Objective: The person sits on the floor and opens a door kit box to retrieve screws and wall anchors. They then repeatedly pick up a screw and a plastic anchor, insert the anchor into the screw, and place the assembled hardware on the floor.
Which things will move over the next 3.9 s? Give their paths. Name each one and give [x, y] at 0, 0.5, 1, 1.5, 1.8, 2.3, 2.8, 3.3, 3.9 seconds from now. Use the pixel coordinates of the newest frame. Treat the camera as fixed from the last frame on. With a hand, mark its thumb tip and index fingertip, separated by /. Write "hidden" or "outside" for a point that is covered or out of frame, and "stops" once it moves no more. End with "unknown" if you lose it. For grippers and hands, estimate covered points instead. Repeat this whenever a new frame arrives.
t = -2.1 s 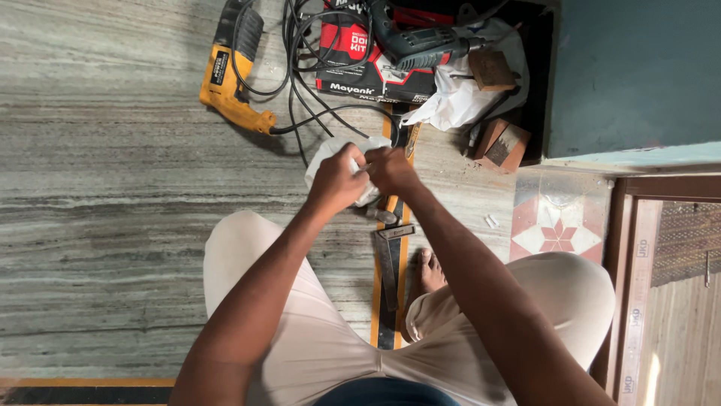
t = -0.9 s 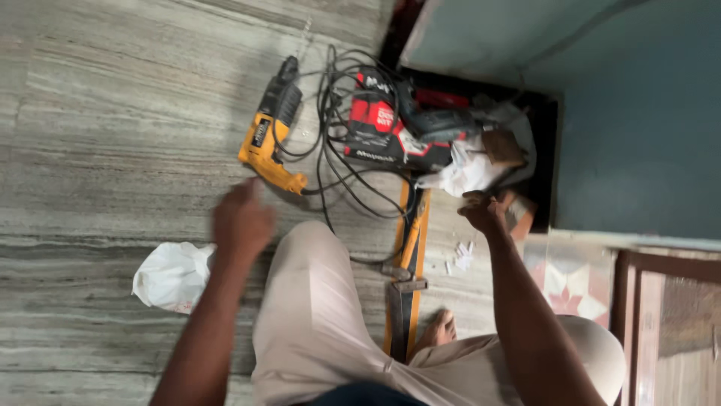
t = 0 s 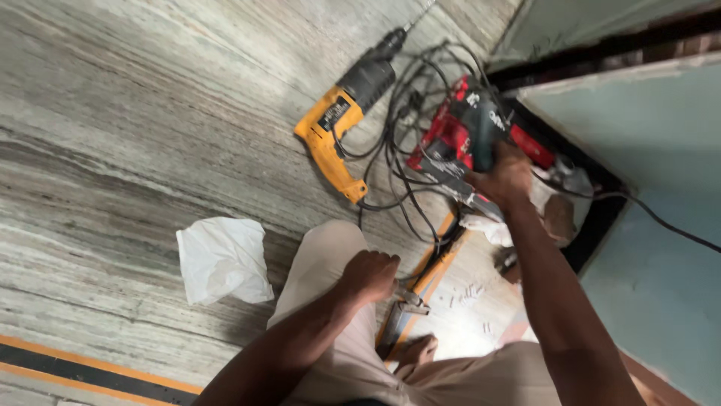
dark green electric drill: [484, 130] [318, 146] [320, 167] stops
red and black door kit box lid: [456, 147] [456, 147] [456, 147] [488, 145] [535, 167] [562, 158] [566, 154] stops
crumpled white wrapping: [490, 228] [490, 228] [490, 228] [490, 228] [490, 228] [544, 205] stops
left hand: [392, 279]/[388, 269] [398, 274]/[397, 259] [414, 227]/[410, 223] [456, 136]/[433, 134] [518, 117]/[503, 116] [537, 101]/[527, 115] [538, 96]/[523, 109] [533, 97]/[524, 113] [533, 103]/[520, 114]
right hand: [462, 178]/[479, 153] [294, 179]/[292, 164] [427, 188]/[453, 175] [499, 242]/[496, 235] [514, 228]/[517, 215] [510, 221]/[511, 212] [500, 186]/[530, 181] [503, 186]/[525, 183] [507, 185]/[511, 192]

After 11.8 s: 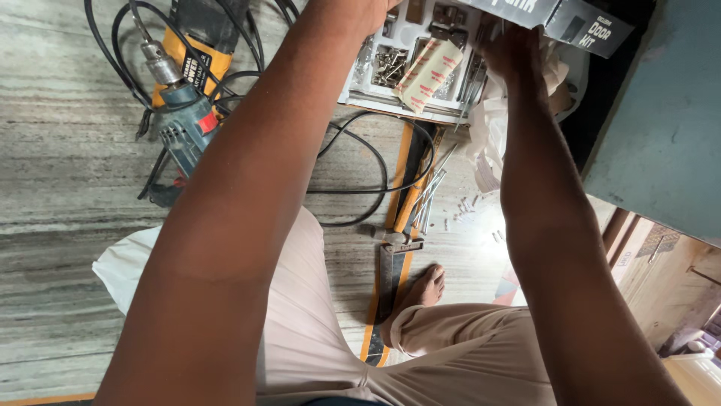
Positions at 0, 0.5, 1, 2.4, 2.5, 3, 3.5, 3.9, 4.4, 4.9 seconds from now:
long silver screw: hidden hidden [477, 150] [518, 257] [515, 264] [534, 290] [561, 296] [575, 302] [580, 300] [572, 311]
white plastic wall anchor: hidden hidden hidden hidden hidden [569, 317] [592, 328] [615, 334] [619, 333] [597, 328]
right hand: [473, 45]/[506, 7] [477, 41]/[503, 21] [474, 130]/[470, 123] [521, 274]/[521, 249] [527, 282]/[519, 258] [555, 322]/[556, 299] [588, 333]/[586, 309] [601, 336]/[613, 321] [607, 334]/[613, 315] [595, 338]/[592, 315]

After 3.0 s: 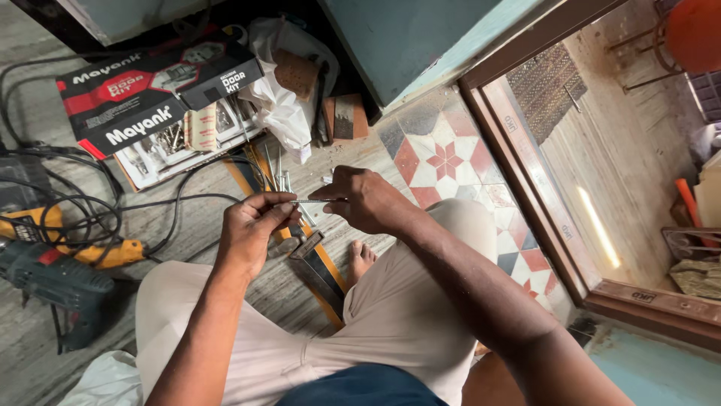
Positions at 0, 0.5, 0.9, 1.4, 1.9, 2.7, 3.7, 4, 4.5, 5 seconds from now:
long silver screw: [306, 202] [301, 192] [301, 189] [297, 186] [300, 196] [292, 242] [296, 281] [289, 269] [283, 256] [279, 261]
white plastic wall anchor: [336, 201] [334, 195] [339, 187] [339, 185] [328, 193] [317, 246] [327, 280] hidden hidden hidden
left hand: [288, 209]/[292, 201] [281, 195]/[282, 187] [274, 189]/[277, 183] [274, 191]/[277, 185] [276, 196]/[280, 191] [272, 239]/[271, 238] [265, 283]/[273, 281] [263, 283]/[271, 281] [263, 270]/[266, 272] [263, 272]/[266, 280]
right hand: [325, 211]/[313, 196] [325, 201]/[320, 187] [328, 196]/[327, 181] [323, 192]/[323, 178] [324, 201]/[322, 188] [310, 248]/[311, 253] [322, 261]/[337, 267] [315, 274]/[332, 264] [308, 261]/[318, 243] [307, 262]/[321, 269]

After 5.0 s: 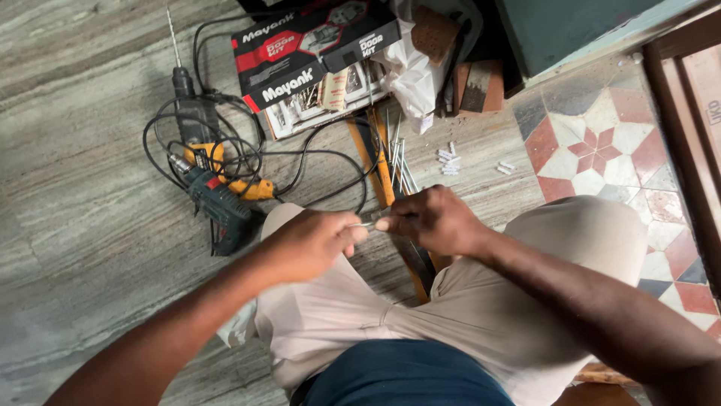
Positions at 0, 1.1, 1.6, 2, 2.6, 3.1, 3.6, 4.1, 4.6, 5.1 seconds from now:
long silver screw: [363, 226] [367, 226] [481, 210] [540, 202] [543, 193] [548, 178] hidden hidden hidden hidden
long silver screw: hidden hidden hidden [407, 144] [419, 147] [396, 150] [352, 167] [348, 171] [350, 171] [362, 190]
white plastic wall anchor: [502, 170] [502, 170] [502, 170] [502, 170] hidden hidden [422, 184] [421, 178] [423, 176] [416, 178]
left hand: [347, 233]/[350, 241] [358, 231]/[359, 234] [372, 154]/[365, 135] [410, 147]/[404, 151] [423, 146]/[417, 149] [390, 150]/[384, 126] [344, 167]/[331, 152] [341, 172]/[327, 162] [340, 172]/[326, 163] [346, 198]/[346, 195]
right hand: [388, 231]/[401, 239] [385, 226]/[401, 223] [579, 144]/[564, 132] [572, 197]/[574, 192] [517, 157]/[518, 155] [603, 114]/[585, 95] [421, 194]/[426, 183] [421, 186]/[425, 175] [423, 185]/[426, 176] [423, 181]/[422, 171]

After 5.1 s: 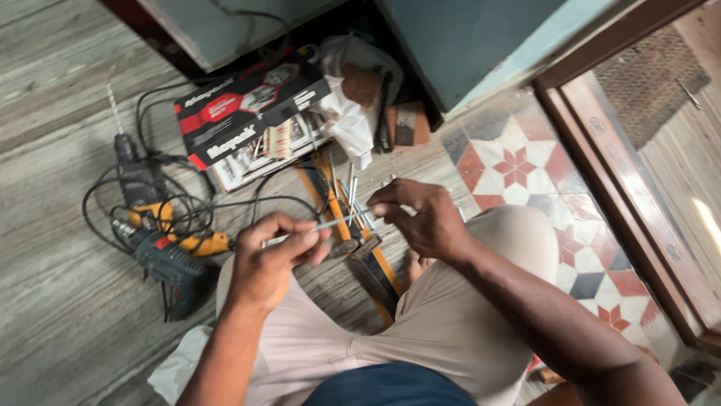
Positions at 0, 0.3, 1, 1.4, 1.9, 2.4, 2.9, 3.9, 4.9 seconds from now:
long silver screw: [321, 227] [330, 264] [332, 270] [323, 268] [315, 268] [308, 268] [317, 267] [363, 234] [393, 200]
white plastic wall anchor: [373, 210] hidden hidden hidden hidden hidden hidden [377, 213] [430, 169]
left hand: [307, 236]/[307, 233] [321, 272]/[331, 272] [318, 277]/[315, 274] [312, 278]/[306, 277] [304, 285]/[297, 293] [298, 277]/[292, 292] [310, 278]/[303, 278] [346, 251]/[343, 277] [359, 225]/[358, 207]
right hand: [375, 212]/[373, 203] [364, 250]/[360, 239] [348, 255]/[356, 267] [351, 268]/[357, 255] [352, 283]/[354, 265] [335, 270]/[347, 258] [332, 255]/[341, 256] [388, 231]/[373, 209] [419, 173]/[426, 184]

